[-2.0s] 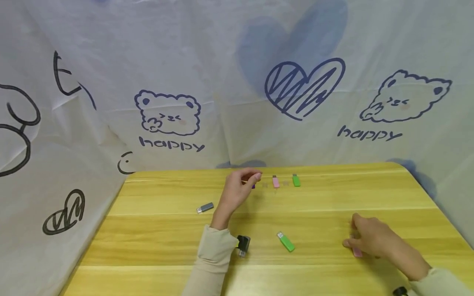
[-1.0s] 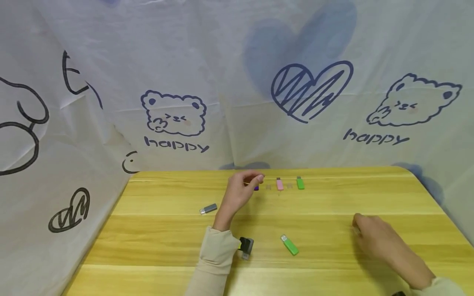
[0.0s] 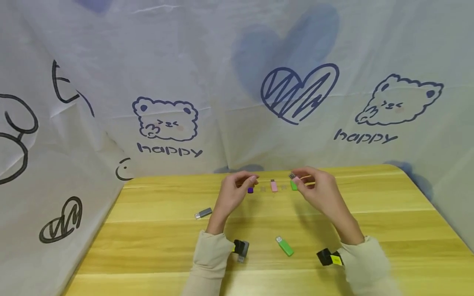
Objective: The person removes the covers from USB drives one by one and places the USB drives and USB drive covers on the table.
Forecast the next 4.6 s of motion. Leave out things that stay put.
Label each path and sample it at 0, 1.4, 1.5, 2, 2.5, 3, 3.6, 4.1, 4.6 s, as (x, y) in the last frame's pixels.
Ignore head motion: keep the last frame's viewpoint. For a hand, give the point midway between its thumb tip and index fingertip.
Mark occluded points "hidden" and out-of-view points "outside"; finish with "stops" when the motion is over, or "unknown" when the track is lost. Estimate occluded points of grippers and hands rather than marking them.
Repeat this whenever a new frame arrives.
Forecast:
pink USB drive: (297, 179) (270, 190) (270, 190) (269, 191) (270, 192) (273, 193) (309, 178) (312, 183) (313, 184)
clear USB cover: (292, 175) (265, 184) (265, 184) (264, 185) (264, 185) (243, 175) (246, 178) (252, 181) (258, 186)
left hand: (254, 176) (261, 179) (261, 179) (260, 179) (261, 180) (243, 172) (244, 176) (249, 179) (255, 182)
right hand: (288, 176) (265, 184) (264, 184) (264, 186) (266, 187) (270, 189) (303, 173) (309, 178) (310, 180)

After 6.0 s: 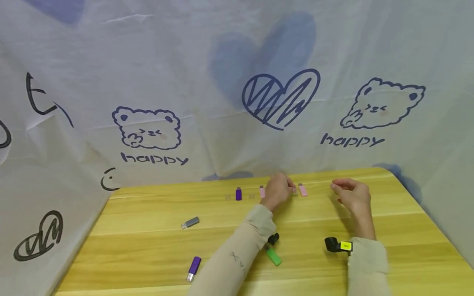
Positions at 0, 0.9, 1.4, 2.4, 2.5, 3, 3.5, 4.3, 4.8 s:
green USB drive: (274, 257) (274, 257) (274, 257) (274, 257) (274, 257) (273, 259) (274, 256) (260, 217) (255, 212)
clear USB cover: (265, 248) (265, 248) (265, 248) (265, 248) (265, 248) (265, 250) (263, 250) (254, 215) (246, 207)
left hand: (291, 188) (289, 183) (275, 181) (214, 188) (214, 188) (210, 190) (213, 190) (227, 196) (237, 200)
right hand: (325, 182) (321, 181) (306, 182) (264, 231) (263, 237) (263, 248) (262, 246) (251, 213) (248, 207)

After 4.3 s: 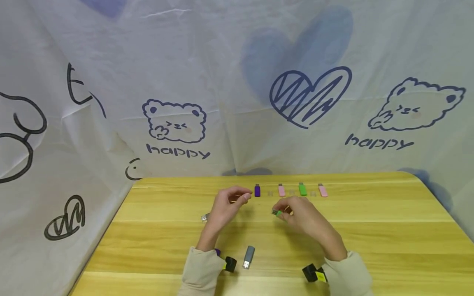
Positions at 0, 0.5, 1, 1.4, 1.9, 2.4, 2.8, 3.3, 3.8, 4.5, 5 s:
green USB drive: (281, 215) (276, 209) (273, 210) (273, 209) (276, 212) (293, 204) (329, 201) (333, 206) (331, 211) stops
clear USB cover: (275, 212) (268, 204) (266, 203) (265, 202) (247, 194) (247, 195) (249, 196) (253, 199) (257, 201) (302, 208) (322, 211)
left hand: (248, 192) (258, 196) (263, 201) (263, 200) (247, 192) (245, 193) (246, 194) (250, 195) (255, 198) (297, 206) (316, 206)
right hand: (272, 210) (269, 203) (266, 204) (266, 204) (271, 206) (287, 198) (319, 194) (325, 201) (324, 205) (327, 207) (336, 204)

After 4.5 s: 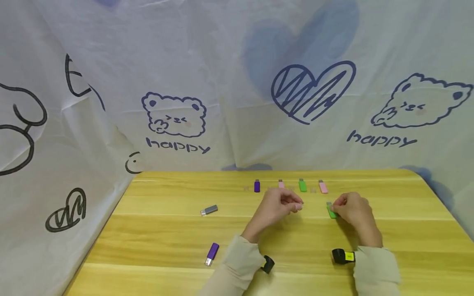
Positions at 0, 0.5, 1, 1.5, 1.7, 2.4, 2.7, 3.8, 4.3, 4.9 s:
clear USB cover: (301, 206) (322, 208) stops
left hand: (297, 203) (316, 204) (318, 207) (317, 205) (313, 200) (266, 186) (249, 187) (227, 184) stops
right hand: (327, 205) (337, 201) (338, 202) (338, 202) (337, 202) (326, 190) (305, 192) (245, 232) (238, 248) (245, 245)

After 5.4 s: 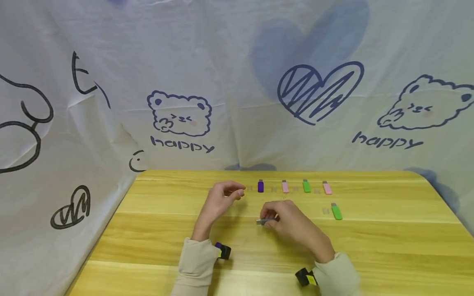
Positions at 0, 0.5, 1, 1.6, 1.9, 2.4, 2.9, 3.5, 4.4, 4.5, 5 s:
gray USB drive: (265, 221) (270, 207) (272, 203) (272, 202) (272, 202) (274, 204) (304, 194) (313, 207) (313, 212) stops
clear USB cover: (258, 222) (265, 204) (267, 199) (267, 198) (267, 198) (250, 189) (253, 191) (257, 194) (265, 199) (270, 201) (298, 208)
left hand: (242, 188) (254, 191) (265, 196) (266, 195) (265, 194) (248, 186) (251, 188) (255, 190) (263, 196) (267, 198) (294, 202)
right hand: (260, 219) (267, 206) (268, 202) (268, 201) (268, 200) (270, 202) (298, 188) (307, 201) (308, 205) (309, 204) (321, 195)

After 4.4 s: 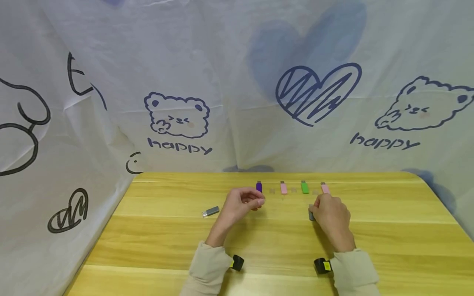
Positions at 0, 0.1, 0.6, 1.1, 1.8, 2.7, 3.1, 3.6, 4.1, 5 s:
clear USB cover: (264, 201) (268, 203) (297, 209) (304, 212) stops
left hand: (262, 198) (265, 200) (292, 204) (300, 208) (297, 203) (248, 183) (219, 177) (195, 184) (189, 190) (194, 188)
right hand: (307, 207) (307, 205) (320, 196) (333, 196) (333, 196) (304, 192) (275, 199) (237, 218) (214, 244) (216, 254)

